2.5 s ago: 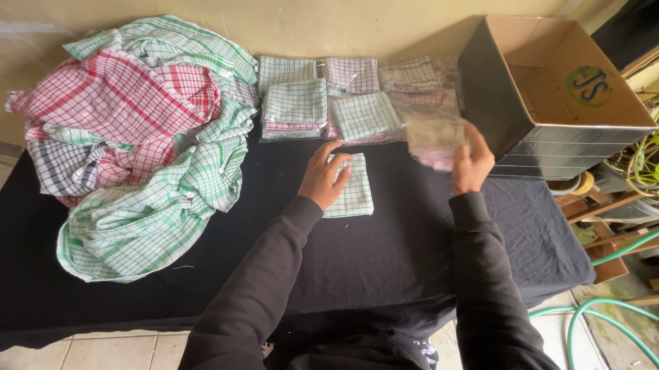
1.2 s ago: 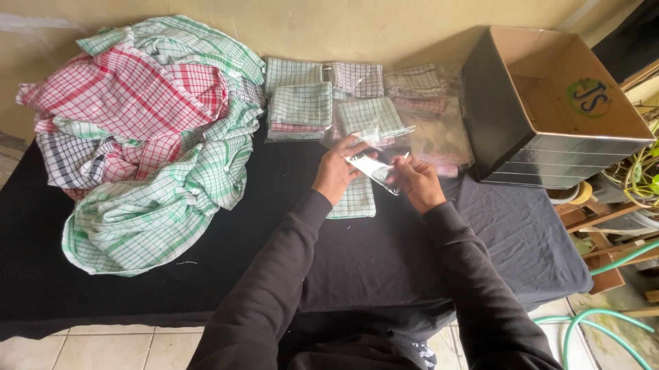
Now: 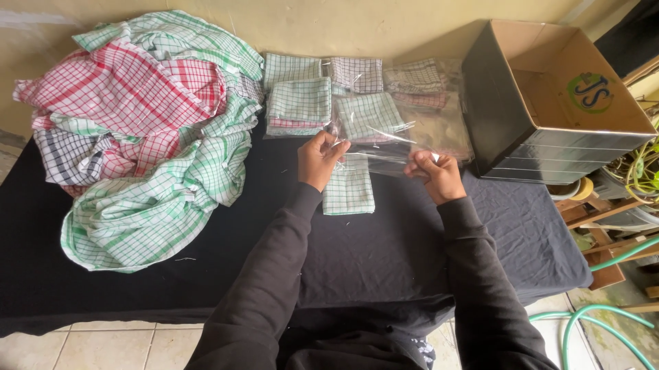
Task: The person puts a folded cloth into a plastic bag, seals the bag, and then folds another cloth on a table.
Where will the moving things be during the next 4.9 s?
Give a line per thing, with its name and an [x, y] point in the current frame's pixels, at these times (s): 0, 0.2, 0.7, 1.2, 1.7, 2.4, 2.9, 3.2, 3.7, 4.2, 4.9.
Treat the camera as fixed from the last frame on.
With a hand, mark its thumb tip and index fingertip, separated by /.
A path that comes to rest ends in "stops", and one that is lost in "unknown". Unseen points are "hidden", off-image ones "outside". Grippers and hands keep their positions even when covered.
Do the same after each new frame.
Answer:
folded green checked cloth: [348, 186] [348, 186] [348, 186] [348, 186] [348, 186] [348, 186] [343, 183] [343, 182] [362, 173] [363, 174] [362, 179]
clear plastic bag: [377, 147] [378, 152] [375, 151] [342, 146] [326, 140] [298, 134] [298, 135] [297, 135] [296, 132] [299, 130] [307, 120]
left hand: [349, 145]/[340, 147] [350, 146]/[340, 149] [337, 134]/[331, 126] [313, 131]/[315, 117] [324, 134]/[316, 112] [292, 122]/[267, 100] [299, 125]/[268, 98] [299, 125]/[269, 97] [287, 124]/[256, 99] [292, 130]/[291, 100] [328, 144]/[326, 106]
right hand: [417, 154]/[414, 158] [420, 157]/[407, 148] [431, 152]/[415, 126] [335, 200]/[323, 168] [332, 192]/[333, 146] [355, 171]/[371, 175] [342, 171]/[368, 161] [339, 175]/[356, 161] [370, 152]/[365, 153] [364, 145]/[348, 154] [353, 145]/[342, 154]

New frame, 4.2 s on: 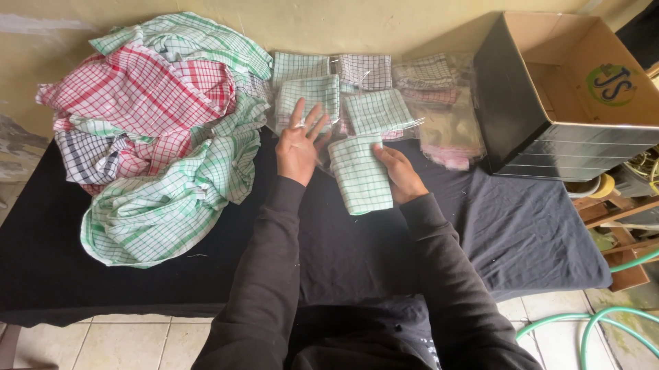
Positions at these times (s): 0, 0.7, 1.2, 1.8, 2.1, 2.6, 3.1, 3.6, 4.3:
folded green checked cloth: [361, 175] [358, 181] [361, 182] [361, 180] [364, 178] [361, 174] [351, 165] [348, 149] [346, 143]
clear plastic bag: [307, 128] [314, 118] [333, 122] [337, 121] [341, 125] [336, 126] [332, 134] stops
left hand: [299, 128]/[298, 98] [335, 142]/[334, 104] [348, 142]/[349, 114] [350, 147]/[352, 114] [356, 154]/[345, 119] [353, 152]/[354, 119] [339, 143]/[340, 119] [331, 134]/[337, 120] [345, 152]/[344, 122]
right hand: [371, 143]/[356, 151] [361, 143]/[350, 152] [384, 146]/[369, 141] [383, 141]/[370, 149] [385, 144]/[377, 148] [381, 150]/[393, 144] [366, 162]/[374, 144] [375, 158]/[380, 143] [371, 155]/[383, 145]

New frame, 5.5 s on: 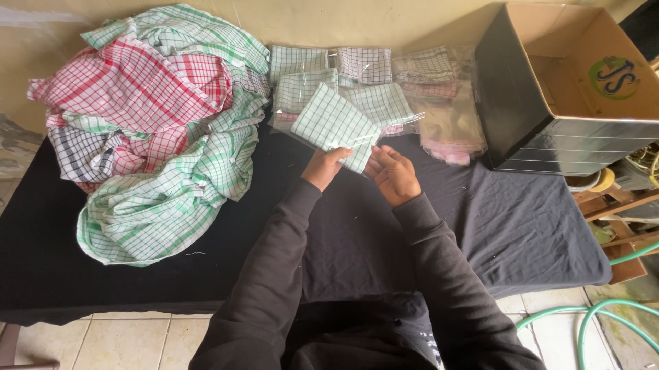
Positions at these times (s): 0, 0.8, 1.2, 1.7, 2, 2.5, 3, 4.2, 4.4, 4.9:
folded green checked cloth: [336, 127] [346, 130] [349, 130] [352, 132] [354, 133] [355, 133] [363, 136] [356, 150] [356, 150] [350, 152]
clear plastic bag: [334, 125] [344, 129] [347, 130] [351, 132] [354, 134] [355, 134] [363, 137] [356, 151] [356, 151] [350, 152]
left hand: [353, 156]/[344, 135] [346, 138]/[340, 118] [367, 156]/[366, 130] [343, 128]/[353, 114] [373, 155]/[376, 137] [346, 132]/[345, 115] [370, 154]/[365, 128] [340, 146]/[336, 139] [344, 155]/[338, 137] [338, 150]/[336, 134]
right hand: [372, 143]/[381, 144] [370, 146]/[360, 138] [367, 148]/[356, 144] [368, 147]/[361, 138] [371, 144]/[364, 137] [369, 145]/[365, 137] [370, 144]/[374, 134] [362, 150]/[360, 141] [361, 150]/[358, 142] [358, 151]/[355, 152]

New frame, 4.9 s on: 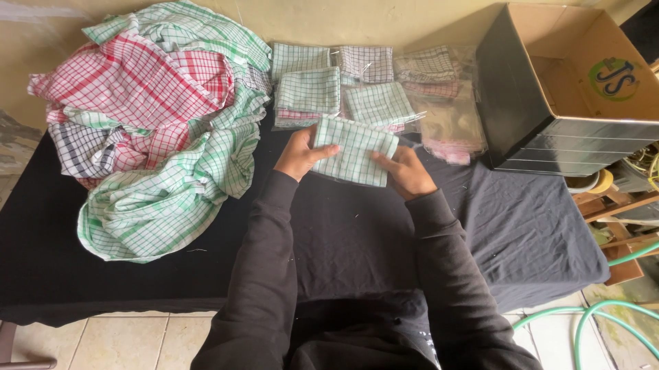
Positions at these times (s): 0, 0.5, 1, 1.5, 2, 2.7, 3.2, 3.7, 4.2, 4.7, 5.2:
folded green checked cloth: [354, 151] [355, 144] [366, 166] [362, 157] [356, 154] [364, 155] [341, 139] [369, 137] [357, 142] [348, 128] [338, 115]
clear plastic bag: [354, 151] [355, 144] [366, 166] [362, 155] [356, 149] [364, 150] [341, 136] [369, 135] [363, 141] [352, 126] [342, 112]
left hand: [342, 149]/[339, 133] [330, 166]/[337, 142] [288, 170]/[361, 177] [350, 139]/[364, 126] [346, 129]/[356, 108] [349, 127]/[353, 110] [308, 109]/[321, 92] [370, 152]/[377, 130] [343, 126]/[321, 108] [328, 119]/[321, 113] [311, 123]/[306, 116]
right hand: [362, 150]/[360, 151] [378, 131]/[381, 128] [373, 141]/[367, 133] [411, 85]/[402, 72] [389, 118]/[386, 121] [395, 114]/[391, 118] [364, 146]/[365, 154] [388, 129]/[359, 132] [391, 144]/[384, 138] [378, 150]/[370, 128] [363, 116]/[363, 118]

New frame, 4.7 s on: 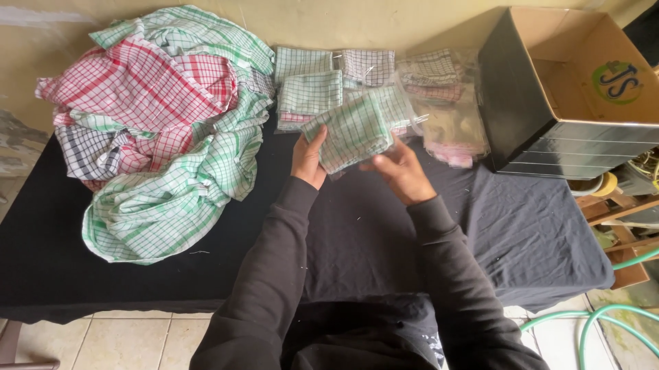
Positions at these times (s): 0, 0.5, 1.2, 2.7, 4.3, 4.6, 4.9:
folded green checked cloth: [349, 133] [339, 120] [301, 43] [315, 56] stops
clear plastic bag: [353, 131] [343, 116] [303, 43] [317, 56] stops
green and white checked towel: [218, 42] [218, 42] [218, 42] [218, 42] [314, 62] [357, 143] [393, 146]
left hand: [330, 124]/[323, 117] [312, 127]/[308, 120] [272, 121]/[288, 119] [286, 113]/[290, 114] outside [419, 21]/[424, 20] [340, 17]/[331, 27]
right hand: [379, 154]/[371, 133] [364, 121]/[365, 123] [331, 52]/[341, 52] [411, 153]/[404, 150] [410, 138]/[405, 129] [399, 95]/[413, 43] [419, 98]/[420, 100]

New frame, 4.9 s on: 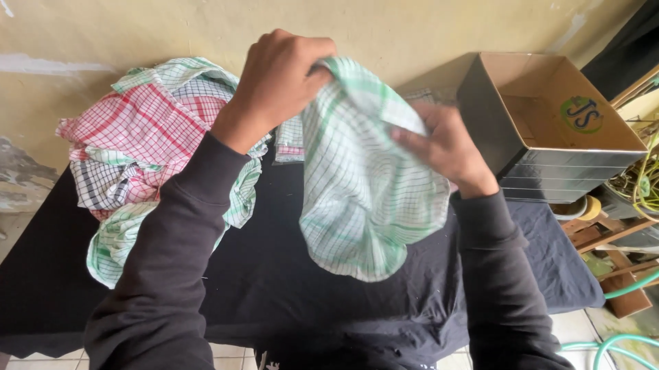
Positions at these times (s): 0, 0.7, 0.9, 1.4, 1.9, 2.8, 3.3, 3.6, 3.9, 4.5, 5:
green and white checked towel: [369, 175] [298, 147] [322, 138] [395, 179] [355, 254] [349, 239] [347, 247] [349, 264] [349, 269] [354, 242] [355, 243]
left hand: [317, 68]/[309, 76] [187, 6]/[205, 9] [191, 11]/[201, 32] [200, 80]/[221, 82] [256, 163]/[257, 163] [269, 153]/[265, 158] [258, 180]/[261, 178] [237, 206]/[251, 199] [287, 203]/[282, 192] [269, 166]/[265, 169] [261, 229]/[256, 193]
right hand: [387, 133]/[390, 135] [438, 162]/[441, 165] [493, 123]/[490, 129] outside/[655, 111] [442, 162]/[441, 146] [434, 156]/[432, 149] [451, 202]/[444, 195] [450, 239]/[440, 227] [413, 215]/[412, 199] [426, 181]/[429, 177] [435, 263]/[422, 248]

